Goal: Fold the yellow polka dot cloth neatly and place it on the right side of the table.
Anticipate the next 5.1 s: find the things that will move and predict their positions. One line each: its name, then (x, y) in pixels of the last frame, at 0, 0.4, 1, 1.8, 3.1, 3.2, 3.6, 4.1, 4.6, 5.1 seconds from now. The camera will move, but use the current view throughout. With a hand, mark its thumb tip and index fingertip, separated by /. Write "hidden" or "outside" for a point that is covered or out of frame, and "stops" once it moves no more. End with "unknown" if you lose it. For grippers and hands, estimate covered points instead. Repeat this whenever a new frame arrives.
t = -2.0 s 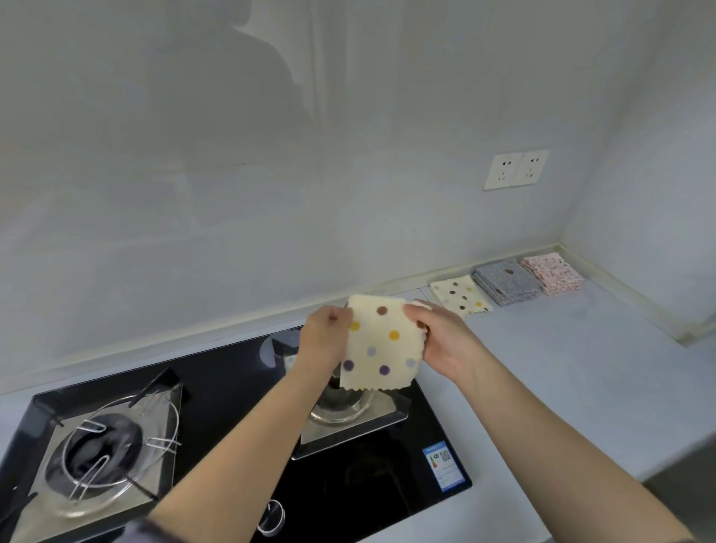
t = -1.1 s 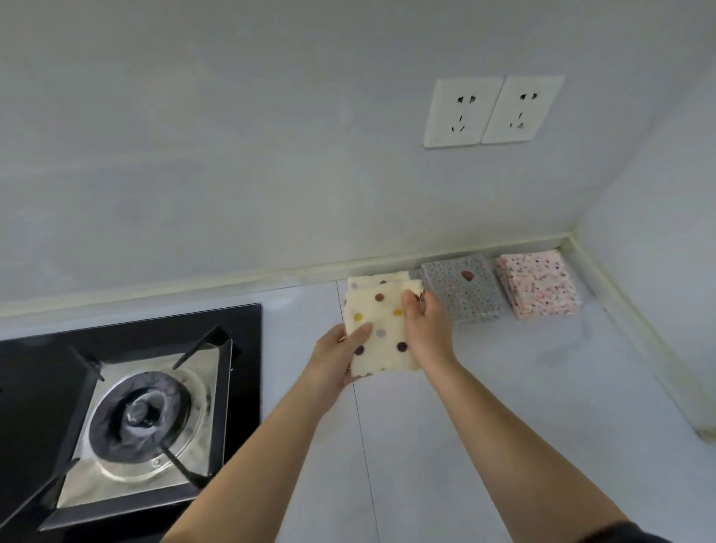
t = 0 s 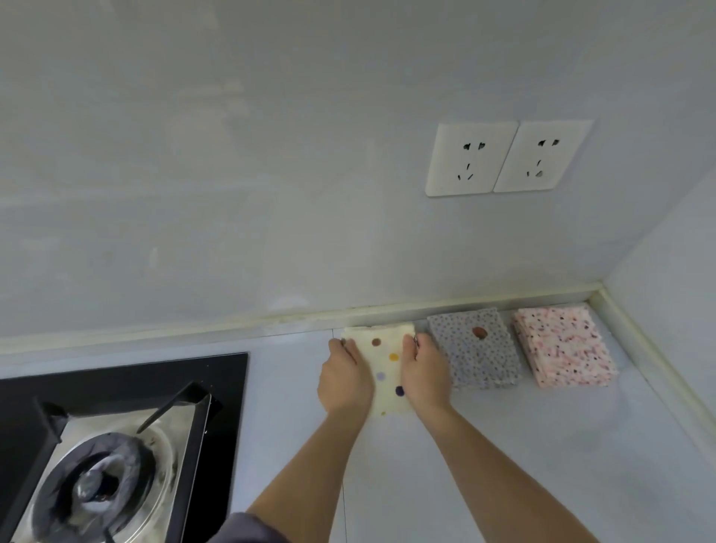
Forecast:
yellow polka dot cloth: (383, 367) (381, 349) (367, 353) outside hidden hidden hidden hidden hidden hidden
left hand: (342, 339)/(348, 355) (349, 329)/(342, 328) (362, 360)/(348, 328) outside outside outside outside outside outside outside
right hand: (412, 333)/(409, 351) (409, 335)/(408, 309) (386, 361)/(397, 344) outside outside outside outside outside outside outside

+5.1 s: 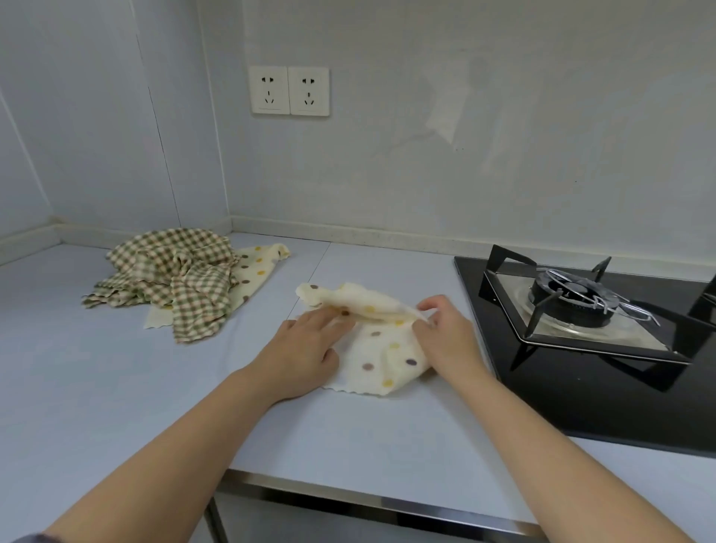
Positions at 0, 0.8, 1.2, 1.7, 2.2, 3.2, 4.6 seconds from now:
yellow polka dot cloth: (370, 340) (355, 339) (358, 322) (363, 314) (371, 352) (351, 350) (360, 319)
left hand: (332, 349)/(355, 319) (356, 352)/(342, 349) (351, 358)/(346, 328) (286, 296)/(282, 312) (282, 310)/(277, 329) (314, 301)/(311, 320) (342, 308)/(323, 343)
right hand: (421, 322)/(417, 307) (400, 362)/(366, 332) (395, 362)/(387, 360) (439, 300)/(430, 308) (445, 322)/(442, 338) (416, 320)/(399, 308) (395, 309)/(416, 342)

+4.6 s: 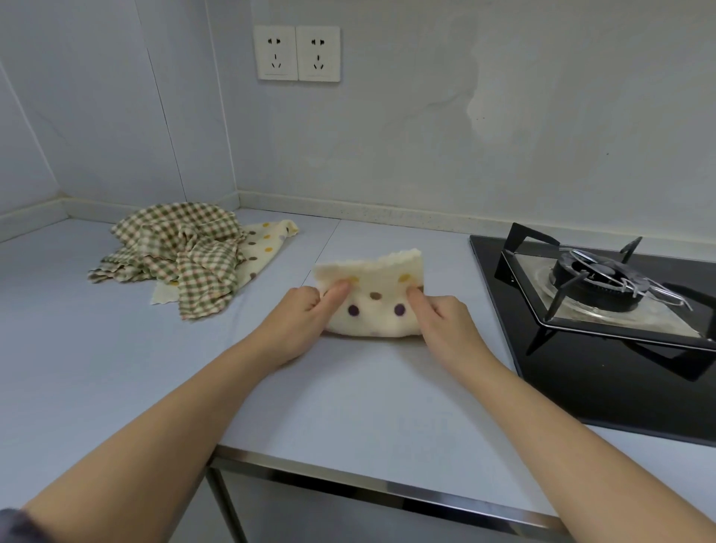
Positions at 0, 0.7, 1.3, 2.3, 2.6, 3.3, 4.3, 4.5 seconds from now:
yellow polka dot cloth: (371, 298) (391, 326) (378, 305) (403, 317) (404, 331) (387, 335) (401, 279) (437, 202)
left hand: (352, 287)/(331, 322) (381, 331)/(376, 328) (359, 320)/(366, 315) (376, 281)/(367, 278) (374, 316)/(375, 308) (352, 329)/(343, 329) (376, 223)/(371, 248) (401, 155)/(409, 162)
right hand: (408, 289)/(429, 324) (433, 313)/(406, 310) (415, 347)/(394, 316) (433, 268)/(424, 279) (428, 272)/(420, 288) (413, 283)/(409, 299) (432, 251)/(417, 253) (471, 179)/(461, 178)

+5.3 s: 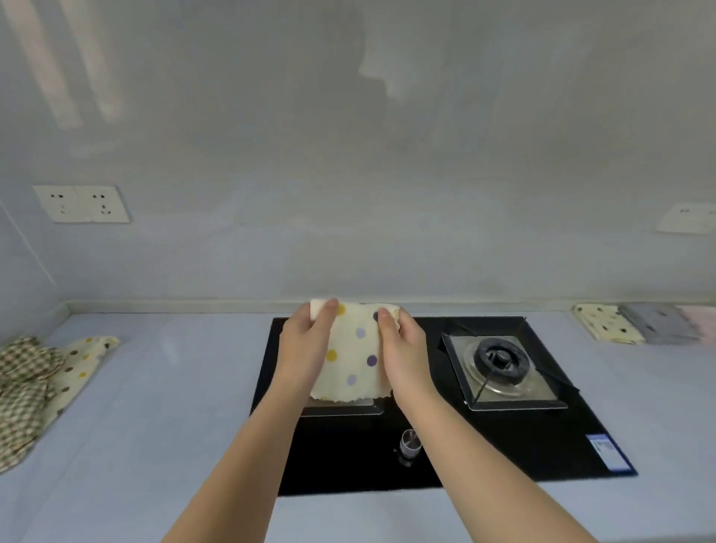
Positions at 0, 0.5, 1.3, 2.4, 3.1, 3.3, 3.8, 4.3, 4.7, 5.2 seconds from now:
yellow polka dot cloth: (352, 350) (470, 330) (640, 349) (598, 326) (611, 318) (618, 322) (618, 322) (618, 322) hidden hidden
left hand: (331, 300)/(336, 322) (453, 280)/(456, 299) (622, 320)/(623, 327) (587, 306)/(582, 308) (606, 313)/(590, 295) (593, 314)/(577, 295) (542, 359)/(526, 338) (427, 363)/(414, 347) (305, 370)/(296, 352) (158, 419)/(154, 402)
right hand: (383, 310)/(370, 325) (505, 308)/(494, 317) (679, 332)/(666, 340) (623, 311)/(619, 303) (617, 320)/(614, 298) (608, 318)/(605, 295) (555, 349)/(545, 318) (453, 350)/(439, 322) (351, 354)/(339, 327) (231, 386)/(221, 364)

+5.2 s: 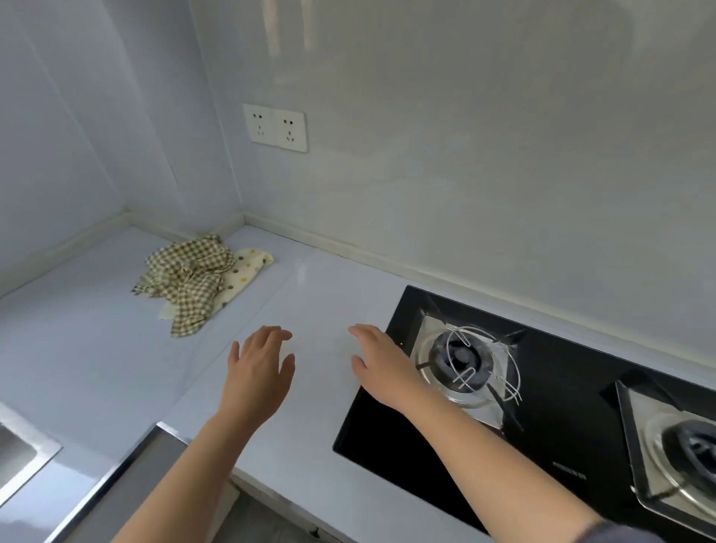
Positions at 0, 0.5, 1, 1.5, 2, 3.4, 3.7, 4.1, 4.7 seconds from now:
yellow polka dot cloth: (235, 279) (235, 279) (235, 279) (233, 301) (273, 323) (282, 351) (284, 353) (291, 354) (280, 338)
left hand: (287, 358)/(287, 339) (208, 291)/(217, 284) (191, 299)/(193, 293) (189, 285)/(200, 273) (242, 305)/(253, 295) (241, 354)/(250, 356) (222, 358)/(230, 362) (227, 358)/(249, 354) (228, 356)/(242, 352)
right hand: (356, 352)/(351, 325) (246, 292)/(246, 285) (273, 303)/(266, 298) (248, 298)/(245, 296) (291, 302)/(292, 287) (289, 362)/(285, 349) (295, 352)/(296, 367) (324, 352)/(322, 334) (257, 388)/(267, 349)

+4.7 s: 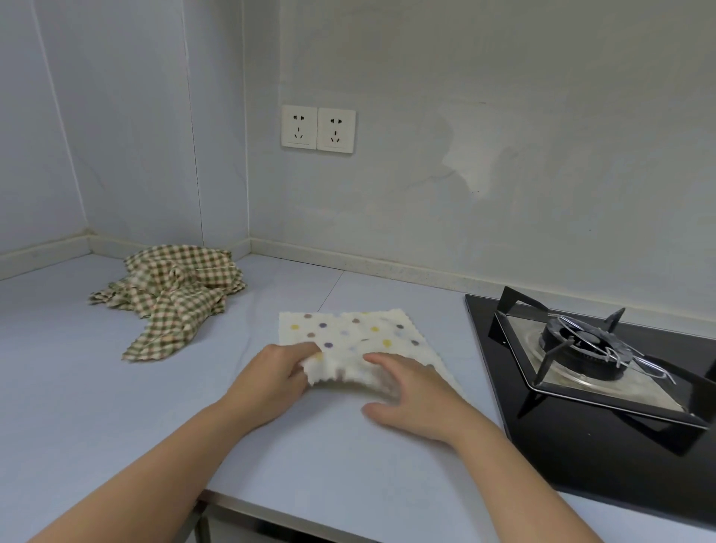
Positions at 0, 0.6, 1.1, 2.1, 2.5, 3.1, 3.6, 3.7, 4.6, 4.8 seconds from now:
yellow polka dot cloth: (356, 350) (358, 348) (353, 374) (356, 373) (353, 372) (343, 380) (346, 372) (346, 371) (359, 374) (362, 375)
left hand: (301, 370)/(316, 367) (276, 323)/(270, 348) (268, 338)/(259, 356) (276, 329)/(270, 339) (325, 363)/(324, 350) (351, 400)/(346, 385) (341, 352)/(339, 370) (318, 338)/(326, 350) (329, 346)/(322, 347) (333, 350)/(329, 324)
right hand: (364, 407)/(360, 351) (430, 337)/(432, 357) (431, 363)/(445, 375) (433, 355)/(437, 365) (402, 359)/(398, 356) (411, 375)/(378, 352) (376, 386)/(349, 368) (378, 383)/(352, 372) (394, 360)/(396, 358) (394, 363)/(399, 345)

